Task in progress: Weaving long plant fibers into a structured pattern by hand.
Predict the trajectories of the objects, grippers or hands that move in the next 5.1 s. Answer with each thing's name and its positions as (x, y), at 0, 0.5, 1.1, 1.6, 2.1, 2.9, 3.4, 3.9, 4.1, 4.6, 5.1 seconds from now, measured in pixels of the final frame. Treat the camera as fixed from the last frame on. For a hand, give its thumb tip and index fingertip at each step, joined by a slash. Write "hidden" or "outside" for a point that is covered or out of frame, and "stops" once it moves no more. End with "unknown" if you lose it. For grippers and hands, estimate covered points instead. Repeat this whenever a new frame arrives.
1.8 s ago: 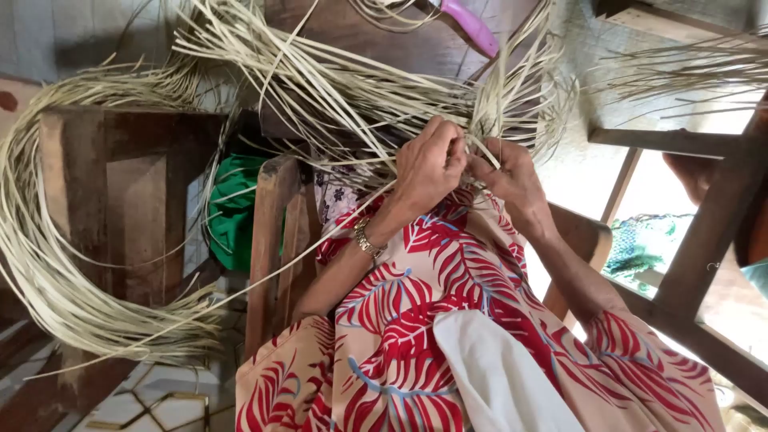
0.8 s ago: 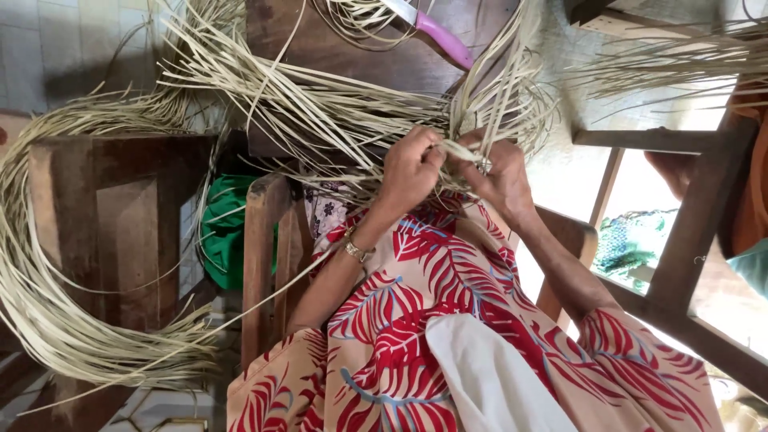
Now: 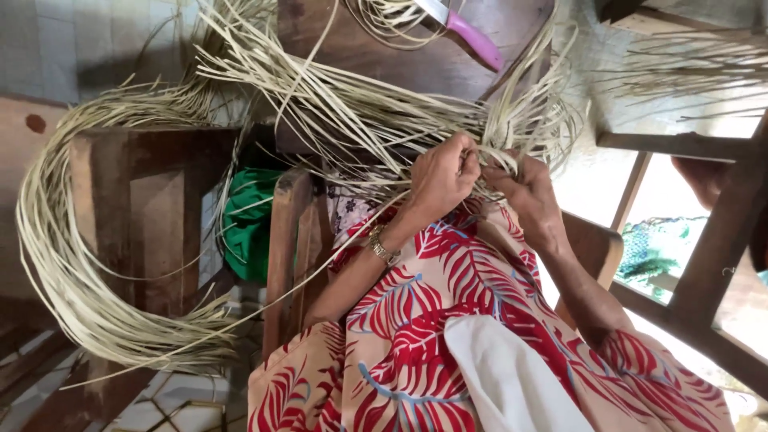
partly woven plant fiber piece with long loose strands: (494, 149) (512, 125) (495, 105) (499, 101) (494, 111) (483, 115) (488, 117) (503, 104) (504, 98) (494, 110) (473, 115)
left hand: (476, 158)/(473, 154) (494, 150)/(489, 134) (467, 101)/(470, 113) (467, 127)/(462, 125) (475, 125)/(470, 121) (466, 117)/(464, 117) (467, 112)/(467, 102) (488, 124)/(460, 88) (455, 97)/(440, 76) (416, 94)/(414, 75) (128, 70)/(130, 65)
right hand: (486, 178)/(482, 177) (514, 117)/(518, 103) (488, 125)/(488, 127) (742, 100)/(659, 98) unknown

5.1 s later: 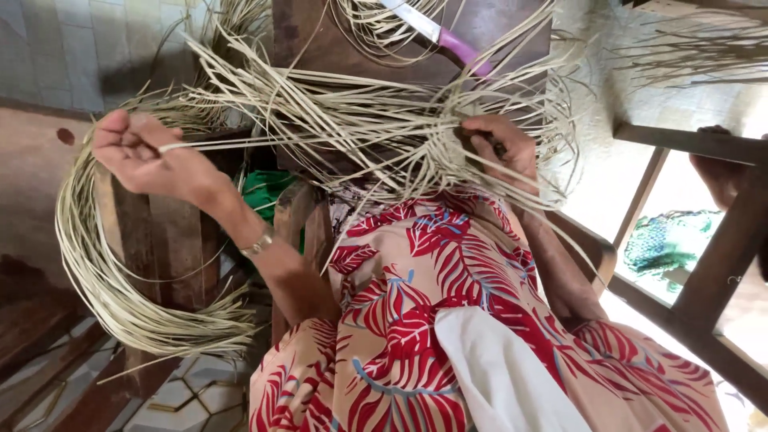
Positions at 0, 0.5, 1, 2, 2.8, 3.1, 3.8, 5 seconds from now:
partly woven plant fiber piece with long loose strands: (451, 142) (447, 143) (448, 139) (443, 146) (449, 148) (451, 153) (453, 159) (467, 138)
left hand: (131, 119)/(131, 116) (92, 127)/(89, 128) (15, 221)/(4, 173) (423, 149)/(417, 155) (430, 165)/(430, 159) (431, 164)/(435, 159) (432, 166)/(440, 164) (444, 151)/(448, 148)
right hand: (474, 136)/(468, 123) (462, 140)/(455, 129) (483, 149)/(453, 120) (462, 153)/(458, 135) (446, 162)/(440, 147) (444, 174)/(441, 159) (447, 173)/(445, 172) (455, 152)/(455, 139)

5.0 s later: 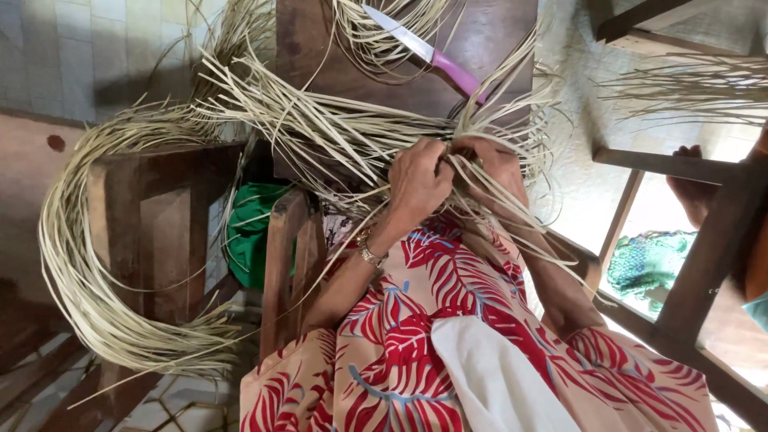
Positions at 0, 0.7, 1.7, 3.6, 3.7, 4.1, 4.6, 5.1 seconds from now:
partly woven plant fiber piece with long loose strands: (463, 149) (463, 163) (471, 163) (478, 161) (479, 152) (474, 145) (474, 144) (484, 148)
left hand: (441, 161)/(445, 159) (441, 165)/(448, 163) (447, 168)/(457, 162) (462, 164)/(450, 172) (460, 155)/(454, 162) (457, 154)/(457, 157) (456, 151)/(455, 148) (463, 147)/(453, 154)
right hand: (452, 161)/(452, 149) (471, 162)/(467, 158) (467, 191)/(465, 169) (669, 174)/(690, 180) (605, 180)/(617, 178) (470, 153)/(466, 146) (459, 156)/(467, 148) (707, 162)/(671, 175)

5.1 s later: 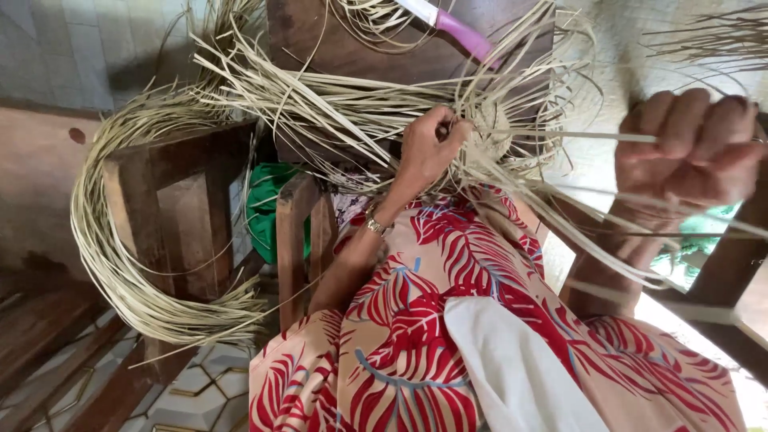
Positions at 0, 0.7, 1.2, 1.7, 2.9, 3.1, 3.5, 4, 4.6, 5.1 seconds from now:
partly woven plant fiber piece with long loose strands: (485, 130) (486, 135) (480, 143) (470, 143) (473, 137) (471, 136) (472, 138) (469, 147) stops
left hand: (467, 126)/(456, 133) (463, 136)/(437, 138) (452, 153)/(442, 157) (445, 161)/(443, 164) (444, 155)/(445, 163) (446, 159)/(450, 163) (443, 157)/(451, 156) (441, 159)/(446, 159) (450, 162)/(451, 162) (454, 166)/(450, 166)
right hand: (735, 149)/(692, 162) (678, 232)/(682, 217) (489, 156)/(493, 143) (470, 161)/(473, 146) (468, 143)/(467, 141) (468, 146)/(467, 143) (464, 170)/(455, 156) (454, 166)/(451, 150) (462, 177)/(459, 165) (462, 159)/(457, 154)

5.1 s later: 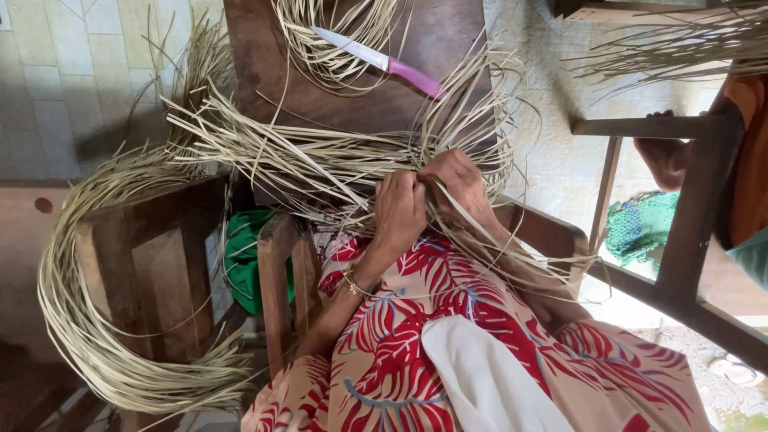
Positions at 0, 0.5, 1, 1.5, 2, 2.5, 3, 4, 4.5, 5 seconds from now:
partly woven plant fiber piece with long loose strands: (432, 170) (433, 167) (441, 165) (445, 167) (448, 170) (445, 171) (446, 172) (426, 134) (433, 140) (424, 140)
left hand: (420, 189)/(417, 189) (413, 174)/(423, 176) (427, 183)/(428, 180) (429, 175)/(433, 177) (433, 184)/(435, 178) (426, 181)/(430, 181) (433, 182)/(431, 192) (404, 138)/(409, 142) (411, 132)/(404, 142) (403, 129)/(408, 134)
right hand: (426, 180)/(421, 176) (428, 192)/(427, 182) (432, 169)/(431, 162) (441, 170)/(438, 168) (442, 166)/(443, 163) (450, 198)/(442, 197) (461, 188)/(462, 179) (415, 146)/(413, 141) (588, 180)/(587, 191) (413, 151)/(428, 102)

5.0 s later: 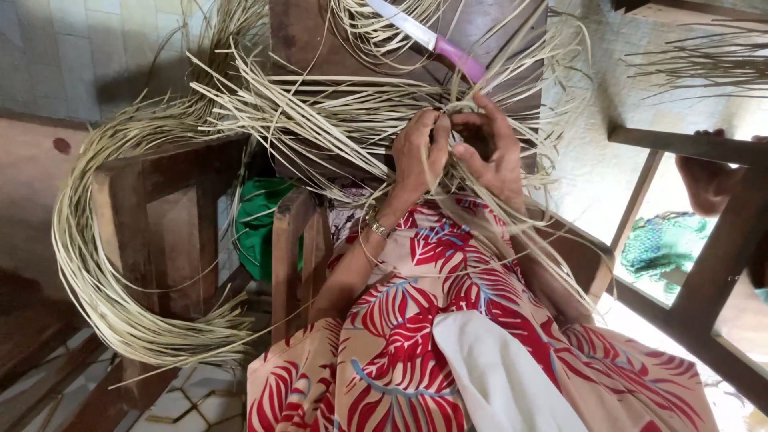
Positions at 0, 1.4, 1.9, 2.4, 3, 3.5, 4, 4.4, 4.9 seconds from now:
partly woven plant fiber piece with long loose strands: (463, 132) (455, 129) (454, 135) (458, 140) (461, 144) (463, 147) (459, 151) (466, 157) (468, 154)
left hand: (440, 117)/(445, 122) (435, 121)/(425, 118) (435, 137)/(428, 149) (435, 140)/(434, 156) (443, 147)/(439, 159) (441, 150)/(445, 160) (443, 161)/(446, 164) (450, 160)/(450, 157) (450, 161)/(453, 166)
right hand: (452, 144)/(476, 92) (455, 137)/(454, 123) (462, 146)/(455, 136) (454, 163)/(452, 143) (465, 147)/(462, 145) (455, 162)/(454, 156) (450, 162)/(452, 161) (461, 165)/(457, 165) (456, 166)/(455, 155)

